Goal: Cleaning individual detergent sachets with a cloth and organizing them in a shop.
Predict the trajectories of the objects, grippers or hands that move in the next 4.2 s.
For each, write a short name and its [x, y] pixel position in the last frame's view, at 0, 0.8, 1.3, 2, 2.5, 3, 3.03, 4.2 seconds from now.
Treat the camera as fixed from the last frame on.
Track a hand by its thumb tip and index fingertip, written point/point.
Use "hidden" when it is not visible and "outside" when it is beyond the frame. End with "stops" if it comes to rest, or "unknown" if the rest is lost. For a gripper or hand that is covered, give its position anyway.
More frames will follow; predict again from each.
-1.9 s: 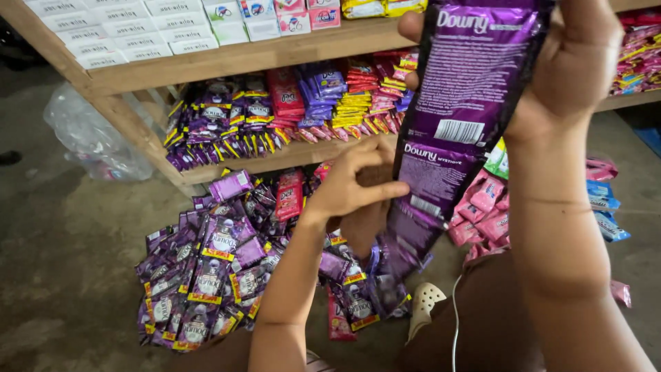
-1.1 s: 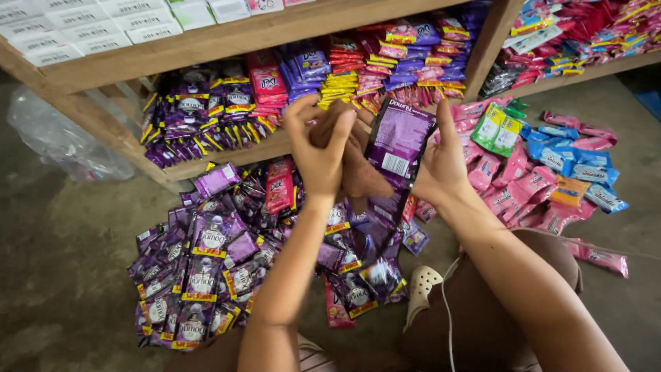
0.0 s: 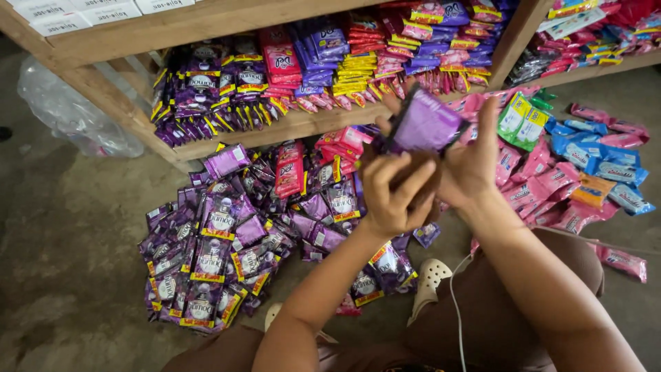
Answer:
purple Downy sachet strip: [423, 126] [411, 168] [391, 174] [408, 194] [417, 143] [427, 152] [430, 149] [397, 188]
brown cloth: [413, 181] [383, 195] [347, 143] [385, 154] [411, 176] [384, 179] [384, 179] [326, 130]
left hand: [434, 190]/[432, 166] [407, 157]/[400, 146] [355, 120]/[335, 102] [415, 139]/[405, 115] [424, 186]/[419, 162] [393, 175]/[381, 152] [396, 173]/[382, 149] [325, 78]/[305, 75]
right hand: [507, 97]/[422, 94] [477, 115]/[397, 130] [450, 120]/[369, 139] [447, 151]/[393, 170] [474, 138]/[397, 144] [514, 124]/[406, 112] [521, 120]/[409, 109] [423, 138]/[389, 149]

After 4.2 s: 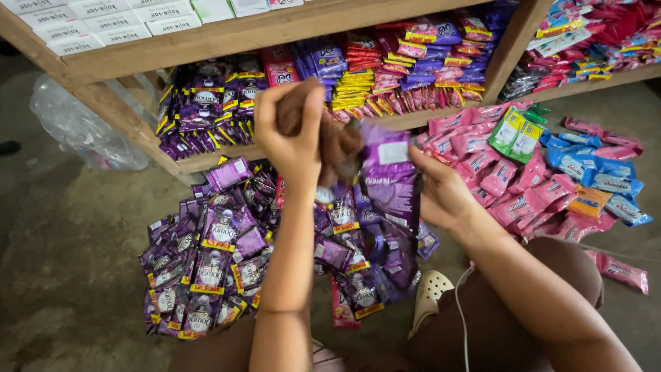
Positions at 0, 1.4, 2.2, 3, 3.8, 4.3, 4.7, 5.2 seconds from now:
purple Downy sachet strip: [390, 191] [399, 203] [416, 161] [394, 206] [412, 227] [427, 163] [418, 157] [380, 127]
brown cloth: [322, 134] [383, 151] [372, 192] [376, 121] [398, 148] [378, 176] [395, 207] [330, 133]
left hand: [321, 87]/[303, 84] [396, 138]/[387, 117] [396, 165]/[389, 157] [421, 133]/[383, 116] [416, 178]/[430, 159] [376, 155]/[355, 136] [420, 170]/[409, 168] [356, 100]/[345, 91]
right hand: [414, 144]/[383, 155] [473, 127]/[383, 125] [509, 104]/[417, 95] [420, 145]/[398, 148] [501, 117]/[416, 122] [539, 106]/[419, 96] [521, 99]/[418, 98] [383, 210]/[392, 128]

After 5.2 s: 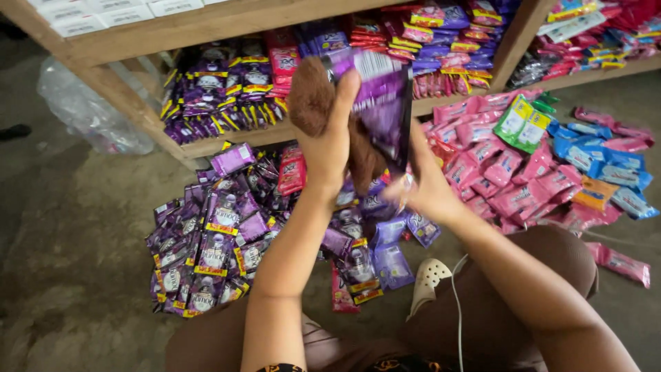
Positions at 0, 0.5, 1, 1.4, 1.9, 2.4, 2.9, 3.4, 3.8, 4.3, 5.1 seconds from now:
purple Downy sachet strip: [380, 109] [380, 146] [358, 217] [367, 213] [381, 209] [386, 159] [400, 112] [374, 170] [378, 180] [410, 169] [409, 152]
brown cloth: [328, 114] [323, 74] [399, 149] [399, 141] [394, 125] [280, 117] [390, 161] [328, 105] [314, 89] [371, 118] [392, 134]
left hand: [355, 79]/[344, 70] [362, 70]/[323, 39] [390, 154]/[401, 104] [426, 184]/[417, 138] [388, 164]/[376, 156] [274, 109]/[255, 100] [409, 162]/[365, 137] [348, 102]/[291, 90] [327, 99]/[292, 69] [370, 144]/[382, 83] [421, 151]/[427, 135]
right hand: [381, 194]/[393, 111] [404, 178]/[379, 130] [424, 144]/[402, 141] [488, 111]/[395, 100] [505, 106]/[399, 98] [461, 101]/[392, 107] [497, 101]/[423, 87] [390, 136]/[367, 142] [387, 141]/[370, 152] [424, 116]/[405, 127] [456, 99]/[412, 107]

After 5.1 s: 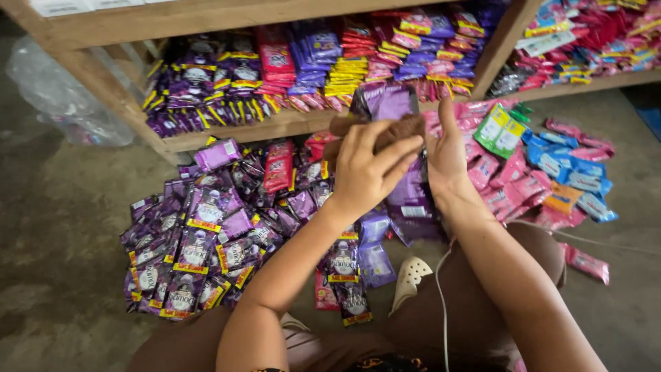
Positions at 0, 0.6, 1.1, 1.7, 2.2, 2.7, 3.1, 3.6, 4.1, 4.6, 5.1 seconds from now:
purple Downy sachet strip: [403, 155] [401, 139] [416, 124] [399, 157] [380, 160] [404, 125] [413, 149] [432, 131] [454, 151] [436, 131] [361, 158]
brown cloth: [387, 136] [383, 139] [414, 179] [355, 169] [300, 105] [382, 160] [379, 140] [398, 189] [301, 220] stops
left hand: [415, 154]/[421, 139] [409, 148]/[417, 132] [429, 195]/[431, 177] [400, 154]/[386, 130] [325, 97]/[303, 82] [434, 188]/[440, 157] [397, 153]/[393, 127] [420, 212]/[428, 191] [345, 155]/[344, 137] [376, 164]/[380, 155] [355, 126]/[346, 115]
right hand: [448, 105]/[407, 111] [459, 114]/[412, 112] [492, 97]/[438, 83] [464, 101]/[397, 110] [404, 126]/[363, 129] [460, 113]/[411, 125] [473, 102]/[409, 106] [511, 94]/[444, 74] [561, 82]/[447, 66] [537, 103]/[454, 79] [413, 114]/[406, 108]

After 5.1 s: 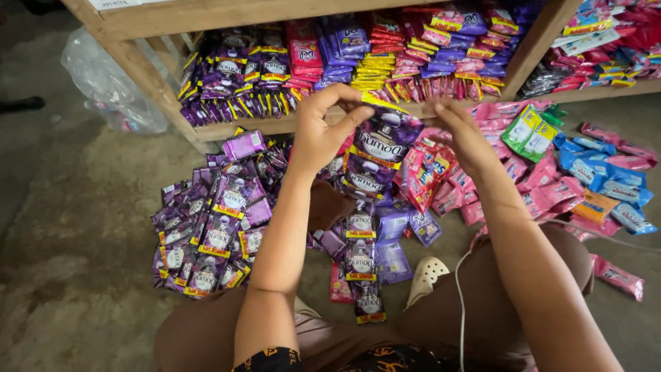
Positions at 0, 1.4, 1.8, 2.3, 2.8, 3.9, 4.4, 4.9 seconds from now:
purple Downy sachet strip: [380, 145] [428, 79] [469, 107] [494, 122] [495, 106] [419, 83] [497, 59] [443, 80]
left hand: [376, 112]/[368, 101] outside [373, 162]/[380, 126] [380, 214]/[379, 205] [361, 178]/[358, 162] outside outside outside
right hand: [436, 105]/[430, 100] [461, 26]/outside unknown

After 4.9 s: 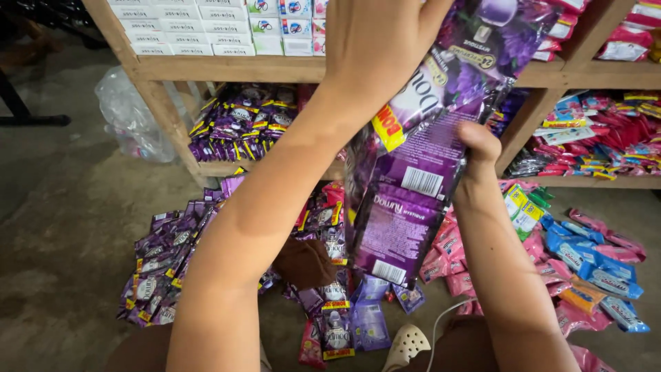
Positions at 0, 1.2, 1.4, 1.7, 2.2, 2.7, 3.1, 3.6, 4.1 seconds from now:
purple Downy sachet strip: [423, 145] [416, 141] [410, 141] [403, 151] [416, 140] [327, 211] [291, 234] [273, 219] [264, 219]
left hand: outside [424, 44]/[409, 36] [419, 47]/[398, 31] [428, 37]/[390, 21] [374, 215]/[385, 193] [266, 221]/[277, 204] [242, 214]/[266, 200] [228, 213]/[241, 196] [223, 222]/[226, 202]
right hand: [463, 122]/[450, 126] [462, 102]/[427, 85] [450, 102]/[418, 89] [431, 112]/[407, 100] [466, 95]/[408, 70] [394, 212]/[380, 197] [344, 254]/[340, 239] [316, 235]/[319, 212] [303, 227]/[319, 194]

